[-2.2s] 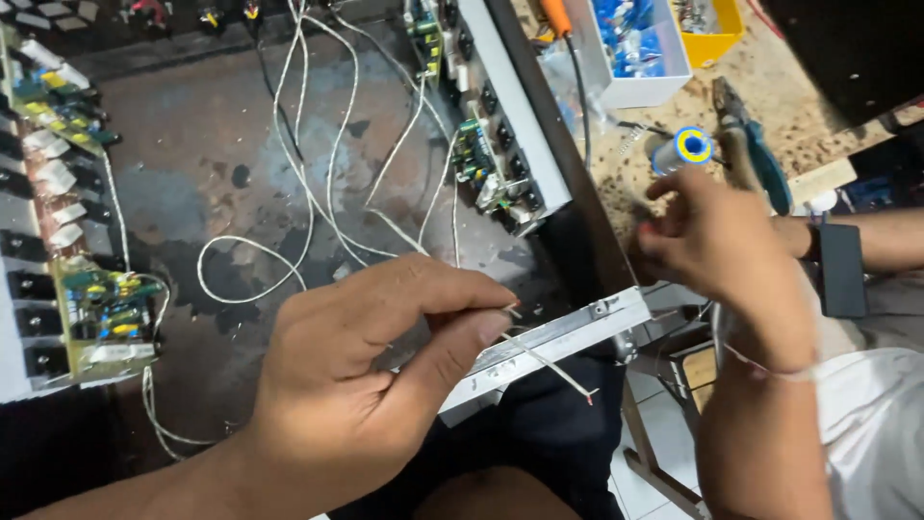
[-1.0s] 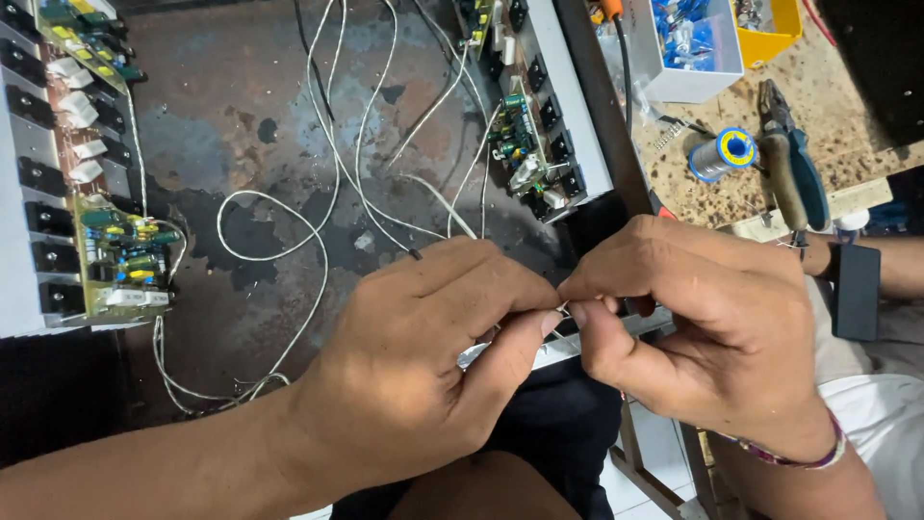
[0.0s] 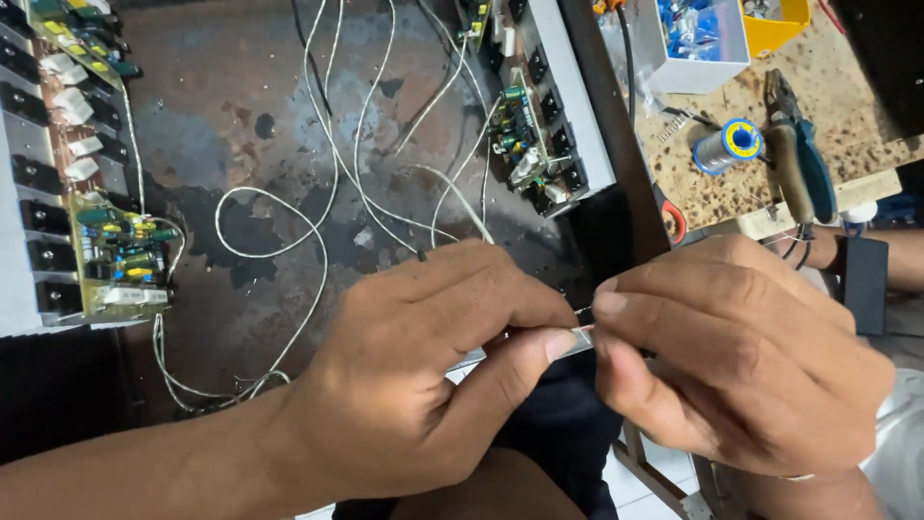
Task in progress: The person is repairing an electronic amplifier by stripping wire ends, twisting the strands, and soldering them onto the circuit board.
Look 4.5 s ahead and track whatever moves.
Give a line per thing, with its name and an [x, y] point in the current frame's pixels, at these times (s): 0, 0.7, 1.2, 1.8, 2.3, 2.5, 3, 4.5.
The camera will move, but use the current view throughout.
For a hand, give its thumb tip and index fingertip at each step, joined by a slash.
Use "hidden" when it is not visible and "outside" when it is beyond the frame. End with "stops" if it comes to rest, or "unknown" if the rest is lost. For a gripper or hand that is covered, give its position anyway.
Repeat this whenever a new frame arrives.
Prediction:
white shielded wire: [583, 332] [581, 320] [577, 298] [583, 291] [583, 295] [585, 296] [586, 302] [597, 266]
white shielded wire: [582, 309] hidden hidden hidden hidden hidden hidden [497, 289]
left hand: [560, 329]/[563, 342] [545, 313]/[555, 313] [557, 297]/[556, 298] [540, 284]/[562, 283] [547, 289]/[556, 288] [527, 313]/[556, 288] [549, 287]/[556, 300] [463, 183]/[485, 178]
right hand: [600, 337]/[615, 307] [587, 325]/[596, 312] [584, 316]/[595, 300] [613, 285]/[598, 301] [576, 306]/[609, 296] [584, 302]/[604, 297] [595, 322]/[640, 310] [692, 297]/[694, 289]

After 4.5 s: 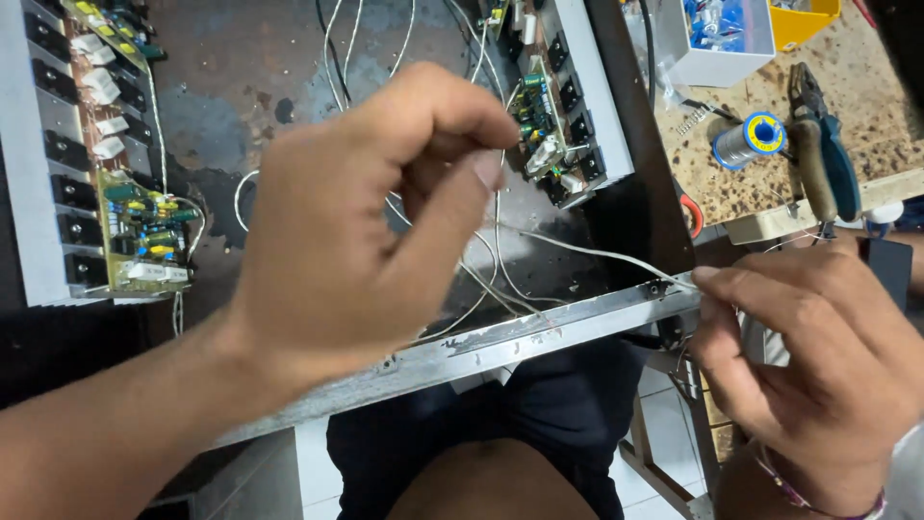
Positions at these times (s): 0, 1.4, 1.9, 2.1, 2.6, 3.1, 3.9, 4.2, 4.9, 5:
white shielded wire: [614, 256] [557, 277] stops
left hand: [487, 160]/[509, 156] [503, 252]/[525, 240] [514, 244]/[535, 226] [512, 236]/[532, 216] outside outside [809, 79]/[784, 94] outside [842, 316]/[863, 342] [857, 317]/[826, 330]
right hand: [711, 287]/[714, 278] [869, 163]/[863, 148] [911, 300]/[919, 294] [726, 333]/[733, 339] outside outside outside outside unknown

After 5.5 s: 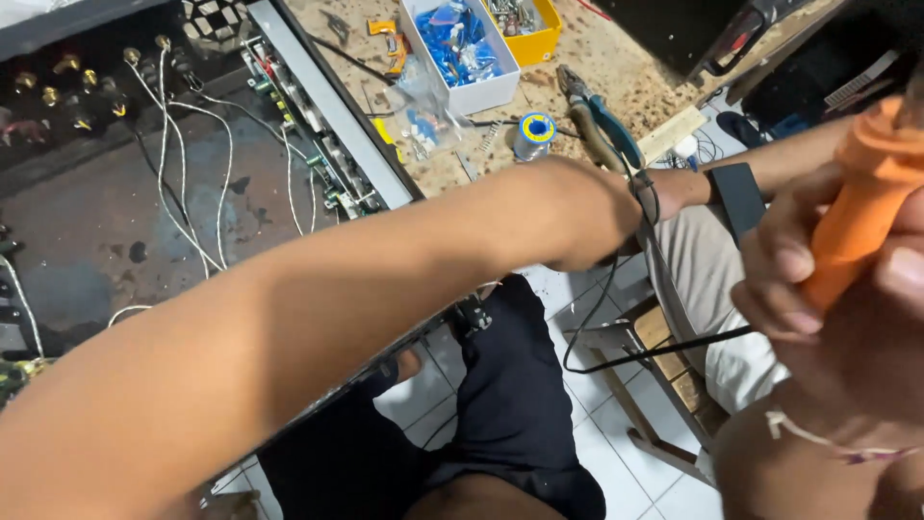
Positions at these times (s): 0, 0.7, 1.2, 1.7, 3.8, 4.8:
orange-handled soldering iron: [871, 181] [774, 209] [677, 185] [613, 210] [626, 367] [677, 384]
strand of solder wire: hidden hidden hidden [424, 117] [321, 220] [339, 225]
left hand: [582, 222]/[683, 219] [653, 211]/[650, 222] [570, 190]/[609, 131] [424, 122]/[385, 134] [297, 325]/[308, 326] [311, 325]/[318, 330]
right hand: [873, 263]/[811, 194] [685, 241]/[715, 213] [618, 245]/[623, 219] [603, 241]/[593, 220] [618, 413]/[633, 397] [650, 384]/[685, 401]

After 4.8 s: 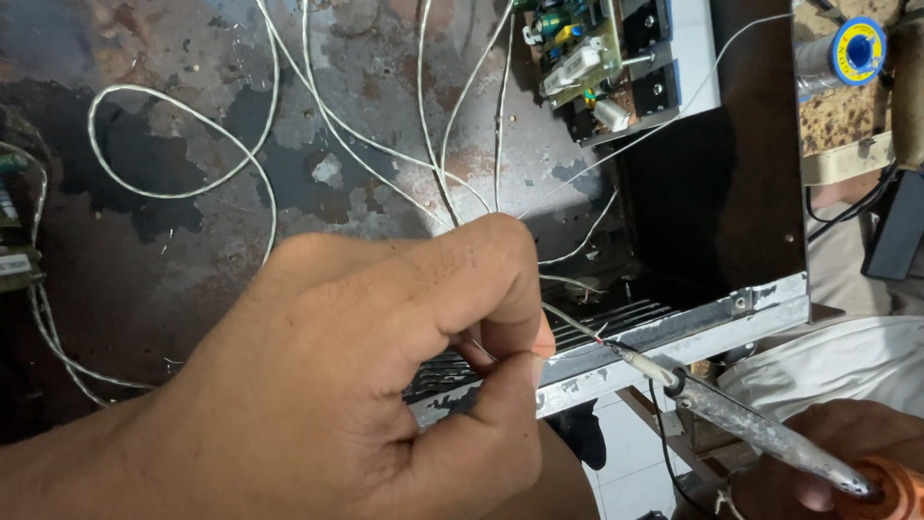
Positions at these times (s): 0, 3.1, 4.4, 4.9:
orange-handled soldering iron: [837, 471] [845, 453] hidden hidden
strand of solder wire: [635, 144] [618, 129] [694, 83] [741, 94]
left hand: [509, 327]/[507, 328] [517, 302]/[499, 308] [546, 208]/[549, 225] [864, 271]/[809, 314]
right hand: [798, 453]/[829, 487] [880, 454]/[920, 432] unknown

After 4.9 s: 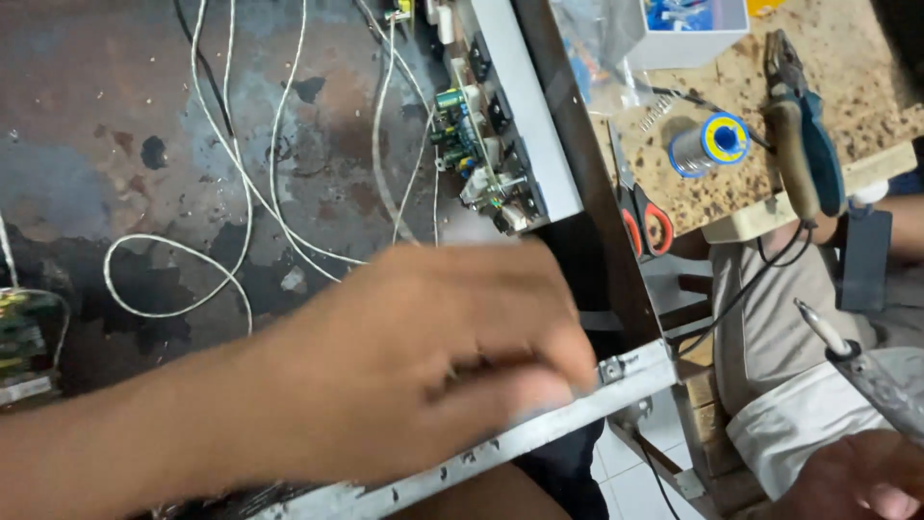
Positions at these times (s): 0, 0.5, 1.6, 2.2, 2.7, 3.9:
orange-handled soldering iron: hidden [887, 460] [814, 410] [722, 436] [774, 410] [851, 404]
strand of solder wire: [571, 219] [563, 276] hidden hidden hidden hidden
left hand: [568, 376]/[573, 402] [568, 449]/[615, 448] [526, 406]/[521, 383] [544, 518]/[559, 502] [446, 378]/[440, 365] [534, 429]/[510, 401]

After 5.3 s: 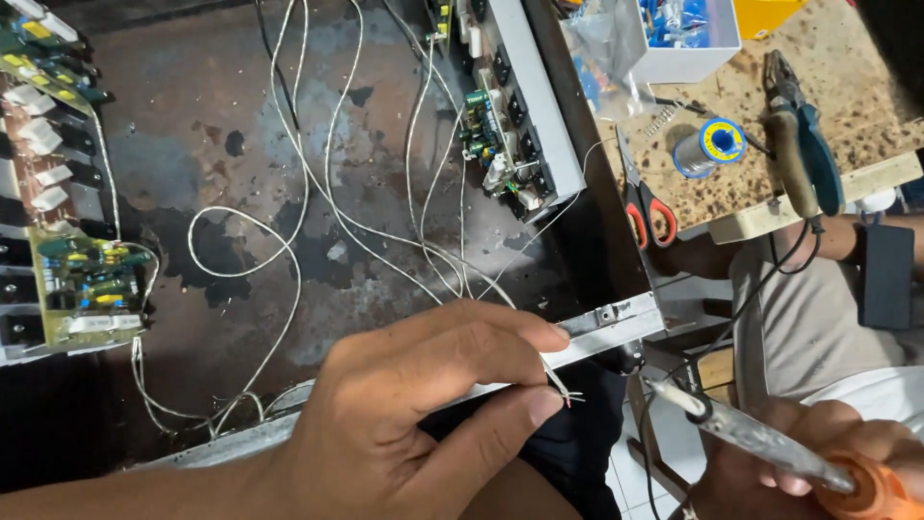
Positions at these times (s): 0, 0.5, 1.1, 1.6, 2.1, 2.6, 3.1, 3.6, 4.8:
orange-handled soldering iron: [823, 471] [787, 472] [783, 469] [781, 470] [782, 468] stops
right hand: [873, 499]/[864, 474] [827, 493]/[845, 467] [816, 484]/[831, 463] [788, 486]/[830, 462] [806, 479]/[811, 459] [823, 485]/[827, 461] [822, 482]/[802, 462] [807, 494]/[804, 460] [864, 494]/[820, 456]

